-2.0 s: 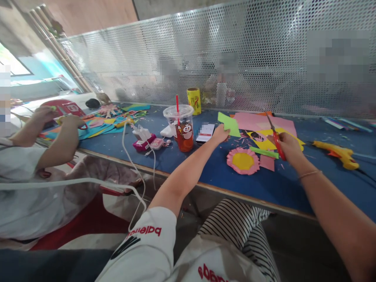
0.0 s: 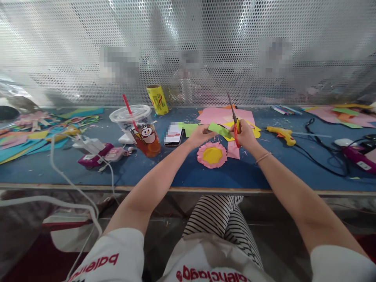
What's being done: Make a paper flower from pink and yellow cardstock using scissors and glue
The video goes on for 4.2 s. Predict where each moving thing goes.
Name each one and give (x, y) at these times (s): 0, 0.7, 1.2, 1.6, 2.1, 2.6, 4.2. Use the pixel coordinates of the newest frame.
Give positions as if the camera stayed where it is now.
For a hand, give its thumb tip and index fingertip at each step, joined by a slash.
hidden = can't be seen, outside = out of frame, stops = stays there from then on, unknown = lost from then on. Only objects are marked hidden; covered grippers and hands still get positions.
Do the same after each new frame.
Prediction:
red-handled scissors: (236, 121) (226, 128) (221, 134) (221, 133) (221, 132) (221, 133) (236, 129)
narrow green cardstock strip: (221, 131) (213, 126) (209, 129) (211, 130) (212, 130) (210, 132) (210, 129)
left hand: (217, 134)/(215, 135) (209, 123)/(206, 128) (208, 121)/(204, 127) (210, 122)/(206, 128) (210, 122)/(205, 128) (210, 123)/(206, 129) (207, 124)/(206, 125)
right hand: (229, 133)/(235, 127) (219, 135)/(227, 134) (217, 138)/(222, 140) (216, 136)/(223, 140) (215, 136)/(223, 143) (218, 137)/(225, 145) (226, 131)/(235, 133)

